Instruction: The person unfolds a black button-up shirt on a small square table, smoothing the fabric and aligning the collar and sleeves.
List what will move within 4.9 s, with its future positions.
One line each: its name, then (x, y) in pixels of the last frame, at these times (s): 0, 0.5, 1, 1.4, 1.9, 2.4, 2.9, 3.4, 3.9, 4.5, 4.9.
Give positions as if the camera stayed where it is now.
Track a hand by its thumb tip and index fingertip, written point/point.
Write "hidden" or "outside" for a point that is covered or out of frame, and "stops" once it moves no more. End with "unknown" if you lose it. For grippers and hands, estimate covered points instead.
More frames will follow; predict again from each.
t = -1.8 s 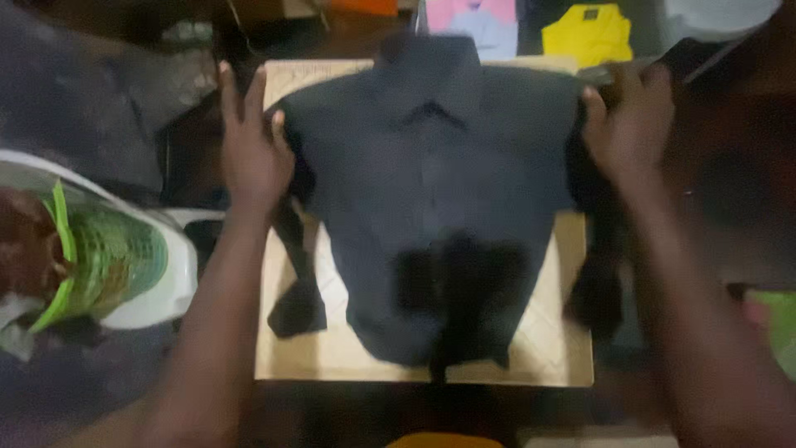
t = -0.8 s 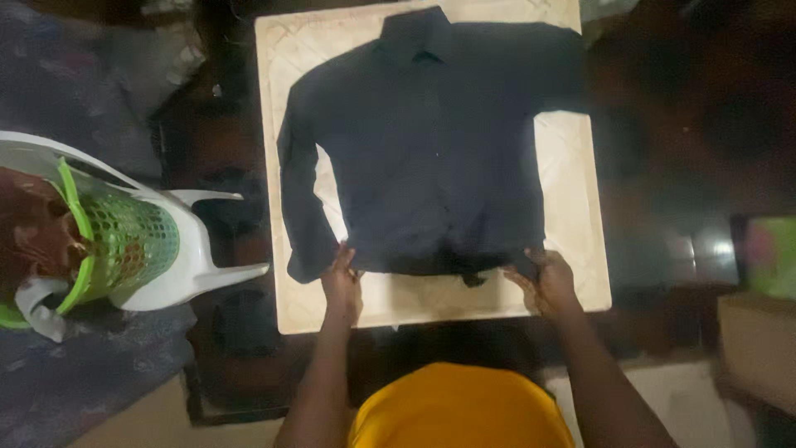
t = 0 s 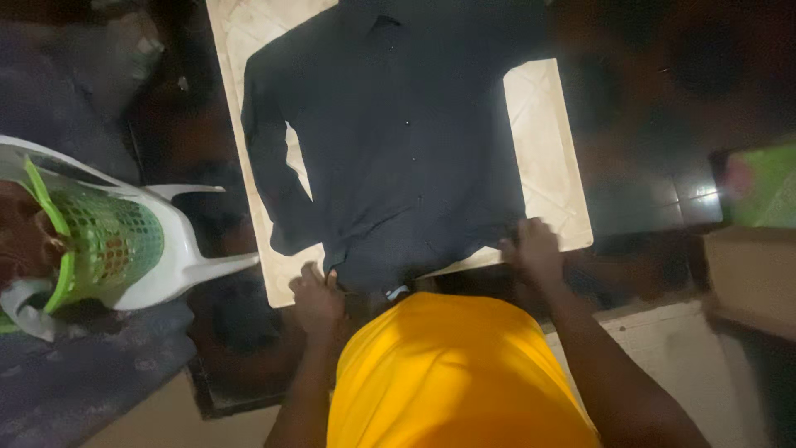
black button-up shirt: (408, 126) (410, 124) (407, 120) (412, 119) (415, 120) (422, 117) (420, 122) (424, 119) (422, 116) (419, 114) (414, 123)
left hand: (331, 271)/(313, 269) (392, 270)/(392, 261) (404, 274)/(404, 264) (432, 260)/(441, 256) (384, 256)/(374, 248) (352, 259)/(348, 262) (349, 286)/(347, 264) (356, 277)/(348, 280) (346, 287)/(347, 290) (370, 275)/(363, 267) (442, 258)/(427, 261)
right hand: (503, 247)/(521, 232) (470, 263)/(465, 247) (443, 269)/(448, 244) (461, 240)/(470, 247) (455, 271)/(458, 254) (447, 259)/(450, 249) (463, 251)/(471, 247) (436, 245)/(454, 250) (449, 255)/(454, 255) (529, 240)/(544, 236) (537, 238)/(551, 236)

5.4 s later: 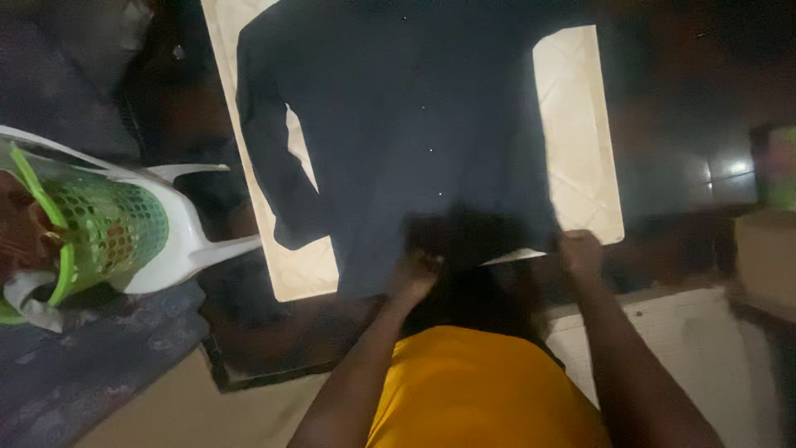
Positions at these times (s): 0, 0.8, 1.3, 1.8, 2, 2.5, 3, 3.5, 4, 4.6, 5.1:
black button-up shirt: (423, 108) (433, 120) (433, 119) (435, 116) (437, 119) (439, 135) (424, 142) (420, 113) (445, 166) (406, 103) (406, 103)
left hand: (438, 261)/(427, 268) (358, 279)/(348, 274) (352, 277)/(351, 279) (359, 274)/(354, 282) (358, 275)/(355, 280) (344, 279)/(336, 277) (328, 203)/(319, 226) (339, 61)/(331, 76) (309, 50)/(296, 61) (354, 69)/(351, 78) (419, 218)/(418, 225)
right hand: (560, 234)/(567, 241) (584, 246)/(601, 238) (477, 283)/(471, 257) (472, 274)/(474, 266) (482, 280)/(487, 276) (501, 276)/(508, 270) (540, 131)/(544, 137) (490, 39)/(484, 33) outside (458, 61)/(468, 33) (467, 224)/(477, 196)

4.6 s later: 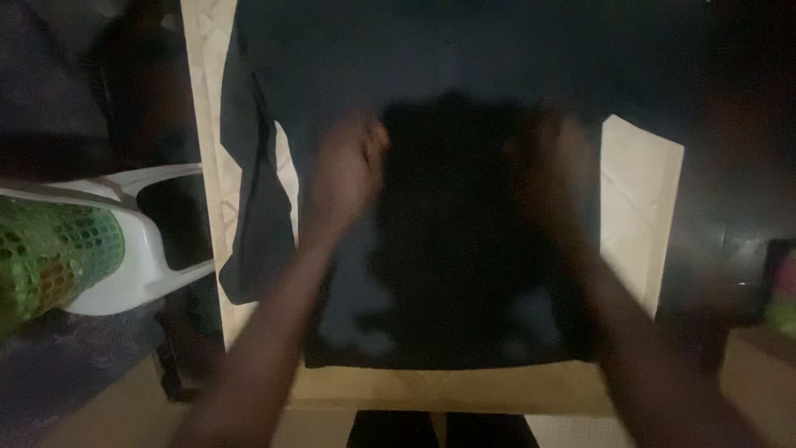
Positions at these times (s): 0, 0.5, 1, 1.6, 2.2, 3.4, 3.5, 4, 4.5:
black button-up shirt: (448, 156) (448, 156) (448, 156) (457, 180) (462, 191) (422, 380) stops
left hand: (377, 139)/(371, 145) (425, 321)/(423, 326) (334, 334)/(322, 325) (317, 333)/(304, 333) (330, 348)/(314, 350) (294, 382)/(358, 347) (289, 383)/(355, 353) (268, 409)/(340, 373) (272, 404)/(342, 366)
right hand: (515, 149)/(537, 117) (482, 341)/(500, 310) (518, 367)/(558, 343) (449, 397)/(447, 378) (457, 385)/(465, 366) (562, 413)/(485, 368) (576, 426)/(489, 375) outside/(507, 368) outside/(517, 372)

